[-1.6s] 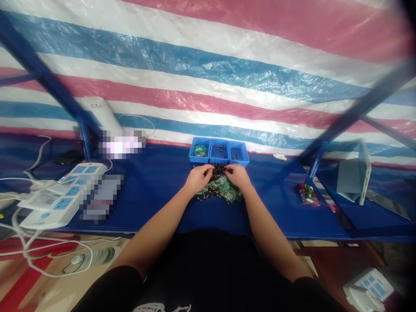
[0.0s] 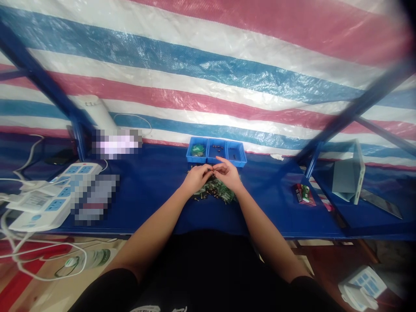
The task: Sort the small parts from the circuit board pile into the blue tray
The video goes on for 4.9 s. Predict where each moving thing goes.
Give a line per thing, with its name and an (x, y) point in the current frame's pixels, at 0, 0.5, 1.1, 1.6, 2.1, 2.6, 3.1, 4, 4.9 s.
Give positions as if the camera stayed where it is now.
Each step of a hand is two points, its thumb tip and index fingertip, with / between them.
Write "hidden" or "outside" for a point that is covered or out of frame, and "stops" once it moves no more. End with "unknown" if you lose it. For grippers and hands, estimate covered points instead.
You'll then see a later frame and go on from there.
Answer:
right hand: (214, 173)/(216, 157) (213, 173)/(212, 166) stops

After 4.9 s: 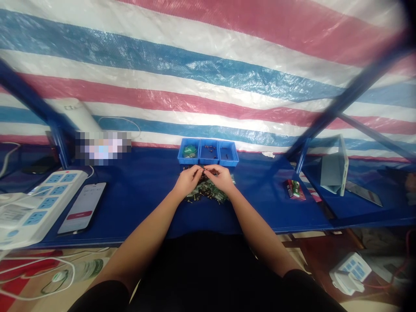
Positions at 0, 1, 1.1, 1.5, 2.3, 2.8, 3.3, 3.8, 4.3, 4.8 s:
small black component: (203, 170) (204, 169) (204, 169) (204, 168) (206, 166) (211, 159) hidden hidden hidden hidden
right hand: (206, 172)/(204, 168) (207, 171)/(205, 167) (207, 171)/(205, 167) (206, 172)/(204, 168) (209, 168)/(207, 163) (218, 161)/(218, 152) (214, 168)/(212, 166) (212, 172)/(210, 169) stops

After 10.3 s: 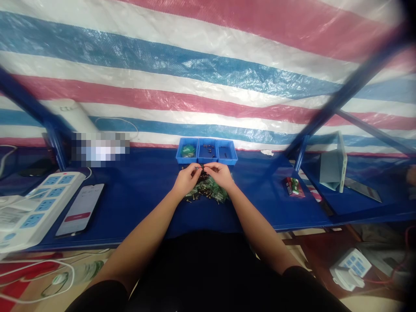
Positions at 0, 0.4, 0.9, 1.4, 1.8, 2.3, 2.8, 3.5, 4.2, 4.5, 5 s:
small black component: (203, 167) (203, 168) (203, 169) (203, 167) (204, 167) (207, 166) (223, 158) hidden hidden hidden hidden
small black component: hidden hidden hidden hidden hidden hidden hidden (217, 169) (205, 168) stops
right hand: (205, 169)/(204, 167) (205, 169)/(204, 167) (205, 170)/(204, 171) (206, 167)/(204, 169) (206, 168)/(205, 167) (207, 167)/(206, 166) (224, 156)/(225, 152) (218, 171)/(215, 168) (206, 171)/(206, 166) stops

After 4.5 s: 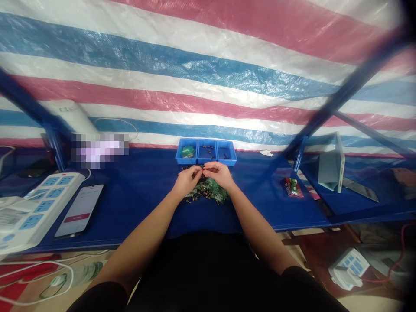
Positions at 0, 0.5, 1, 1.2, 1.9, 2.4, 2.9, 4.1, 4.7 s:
left hand: (202, 173)/(202, 171) (202, 169)/(204, 167) (208, 276)/(234, 255) (214, 164)/(216, 154) (204, 169)/(206, 167) (204, 168)/(205, 170) (204, 167)/(206, 167) stops

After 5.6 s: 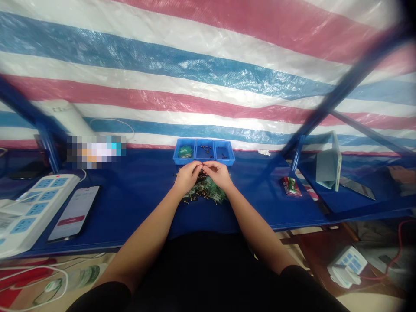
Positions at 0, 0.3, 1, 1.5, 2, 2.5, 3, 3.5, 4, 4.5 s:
left hand: (201, 167)/(204, 167) (201, 167)/(204, 168) (202, 167)/(203, 167) (201, 167)/(202, 169) (202, 168)/(205, 166) (203, 168)/(204, 166) (203, 167)/(204, 165) (201, 167)/(202, 166) (191, 162)/(193, 161) (187, 161)/(188, 161)

